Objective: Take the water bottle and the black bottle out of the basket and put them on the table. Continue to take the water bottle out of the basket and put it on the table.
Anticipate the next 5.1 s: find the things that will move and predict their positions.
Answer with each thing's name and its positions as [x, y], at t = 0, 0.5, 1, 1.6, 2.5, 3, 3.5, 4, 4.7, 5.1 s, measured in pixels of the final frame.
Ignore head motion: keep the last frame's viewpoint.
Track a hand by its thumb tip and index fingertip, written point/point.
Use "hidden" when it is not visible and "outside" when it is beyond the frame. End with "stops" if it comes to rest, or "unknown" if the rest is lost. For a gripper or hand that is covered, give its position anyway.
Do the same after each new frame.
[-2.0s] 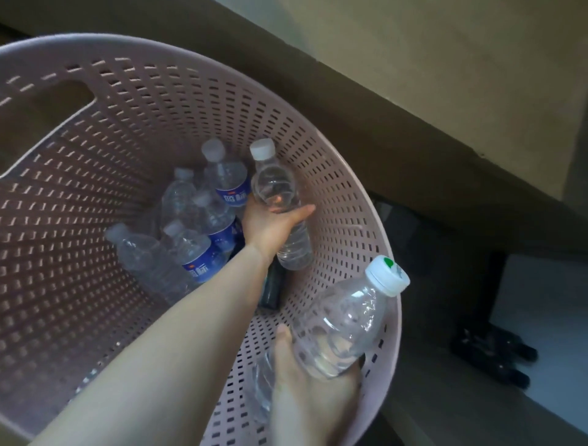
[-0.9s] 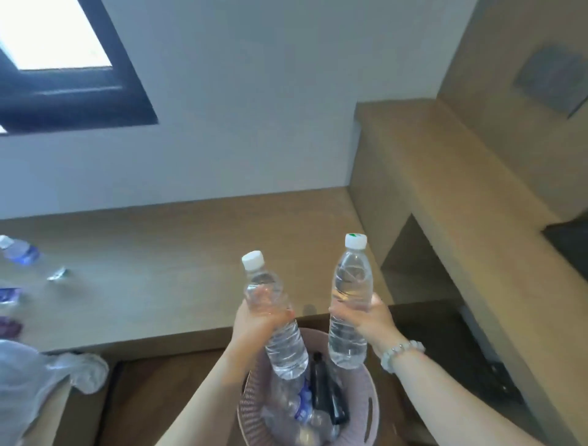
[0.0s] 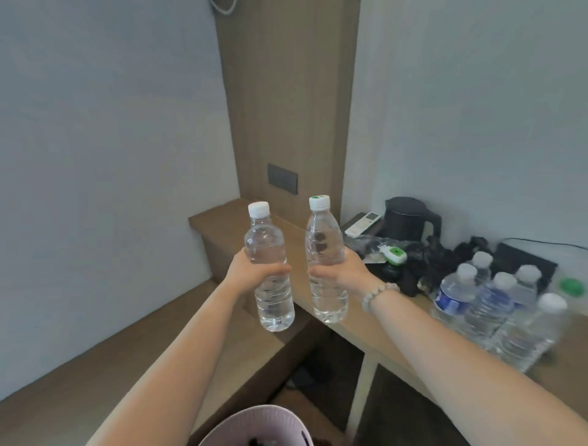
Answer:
clear water bottle with white cap: [269, 268] [459, 281] outside outside outside [580, 329] [578, 335] [572, 339] stops
clear water bottle with green-marked white cap: [325, 259] [557, 290] outside outside outside outside outside outside stops
left hand: [289, 267]/[278, 251] [429, 278]/[414, 253] [550, 317]/[531, 290] [545, 345]/[518, 316] [536, 350]/[488, 312] [523, 349]/[476, 314] [517, 354]/[469, 318] [468, 355]/[452, 320] [440, 264]/[414, 262] [341, 294]/[319, 291]
right hand: [305, 274]/[310, 256] [444, 285]/[451, 267] outside outside [561, 368]/[573, 350] [550, 366]/[563, 347] [546, 368]/[566, 353] outside [489, 261]/[472, 249] [369, 279]/[354, 265]

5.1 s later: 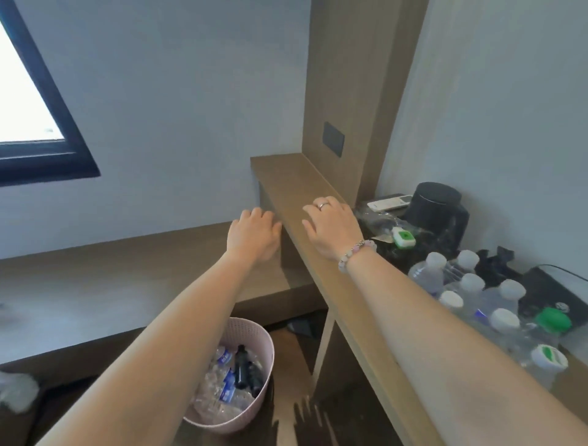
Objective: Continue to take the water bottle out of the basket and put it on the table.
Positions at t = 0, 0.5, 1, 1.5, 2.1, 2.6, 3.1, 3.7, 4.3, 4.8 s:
black bottle: [242, 367] [242, 367] [242, 367] [242, 367] [241, 365] [242, 366] [246, 365] [256, 360] stops
left hand: [278, 219]/[270, 215] [188, 212]/[186, 210] [177, 275]/[178, 279] [197, 358]/[198, 364] [199, 384]/[198, 385] [192, 386]/[191, 388] [193, 382]/[193, 386] [230, 348]/[215, 356] [237, 346]/[221, 352] [229, 342]/[216, 342]
right hand: [304, 215]/[305, 205] [210, 210]/[211, 203] [210, 269]/[211, 269] [229, 340]/[231, 343] [231, 366]/[250, 363] [227, 374]/[247, 369] [236, 373]/[246, 362] [245, 367]/[257, 353] stops

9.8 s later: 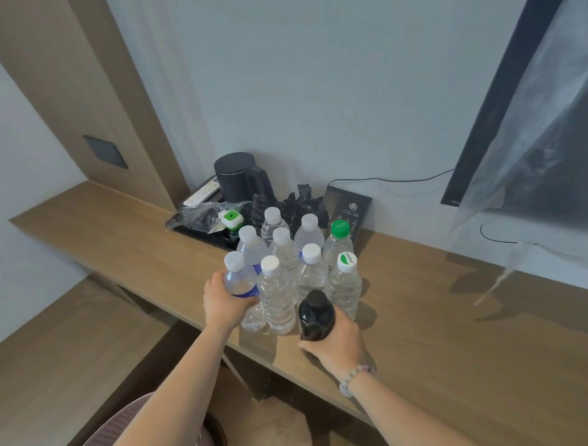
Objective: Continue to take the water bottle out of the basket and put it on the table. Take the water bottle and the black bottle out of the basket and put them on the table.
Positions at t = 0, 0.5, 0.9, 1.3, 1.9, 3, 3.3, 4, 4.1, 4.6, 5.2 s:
black bottle: [316, 322] [314, 319] [303, 320] [303, 320] [303, 320] [304, 305] [304, 305] hidden hidden hidden hidden
left hand: [260, 297]/[232, 276] [256, 301]/[231, 274] [256, 301]/[232, 273] [254, 306]/[228, 280] [256, 320]/[216, 285] [40, 391]/[26, 395] outside outside outside outside outside
right hand: [296, 342]/[317, 309] [293, 336]/[317, 309] [282, 336]/[307, 316] [285, 337]/[312, 312] [289, 342]/[314, 309] [72, 360]/[69, 336] [1, 375]/[10, 357] [70, 421]/[72, 412] [94, 433]/[95, 426] outside outside

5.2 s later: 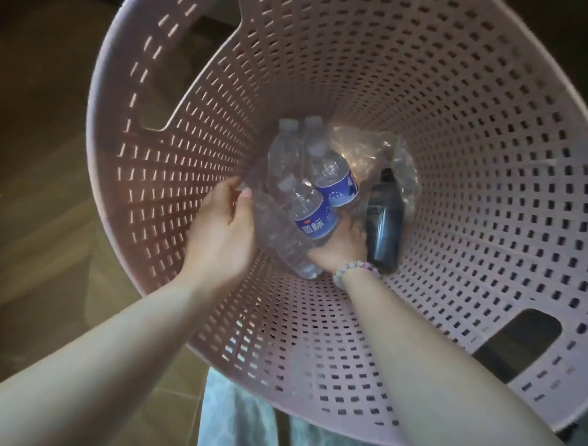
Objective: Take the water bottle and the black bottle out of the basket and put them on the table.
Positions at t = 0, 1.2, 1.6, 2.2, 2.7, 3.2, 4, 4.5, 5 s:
water bottle with blue label: [315, 221] [371, 225] [390, 226] [420, 228] [515, 206] hidden hidden hidden hidden
water bottle with blue label: [336, 187] [336, 187] [338, 182] [333, 175] [355, 185] hidden hidden hidden hidden
left hand: [242, 182]/[240, 166] [277, 210]/[268, 190] [376, 190]/[325, 173] [363, 177]/[315, 163] [404, 191]/[349, 97] unknown
right hand: [302, 249]/[337, 214] [344, 246]/[363, 226] unknown

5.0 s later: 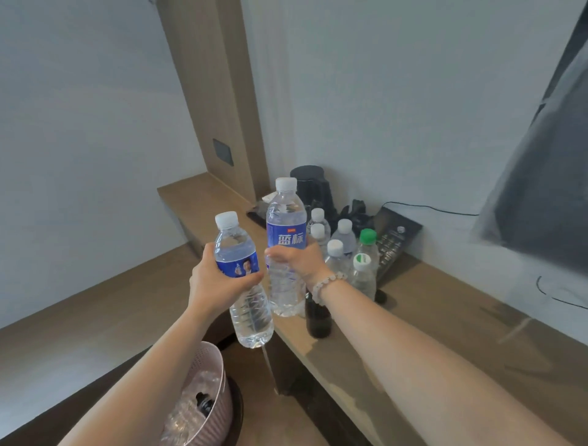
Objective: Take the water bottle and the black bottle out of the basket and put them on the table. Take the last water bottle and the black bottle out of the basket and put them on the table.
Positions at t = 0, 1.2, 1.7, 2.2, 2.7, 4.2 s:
water bottle with blue label: [287, 247] [413, 299] [395, 291] [390, 281] [390, 281] hidden
water bottle with blue label: [242, 280] [356, 316] [352, 308] [349, 304] [348, 304] hidden
left hand: [262, 273]/[233, 245] [372, 321]/[347, 290] [368, 312]/[344, 281] [359, 311]/[338, 278] [361, 313]/[333, 272] [64, 279]/[67, 277]
right hand: [261, 251]/[271, 239] [389, 303]/[414, 287] [374, 298]/[394, 282] [376, 292]/[390, 271] [373, 292]/[395, 270] [85, 268]/[89, 259]

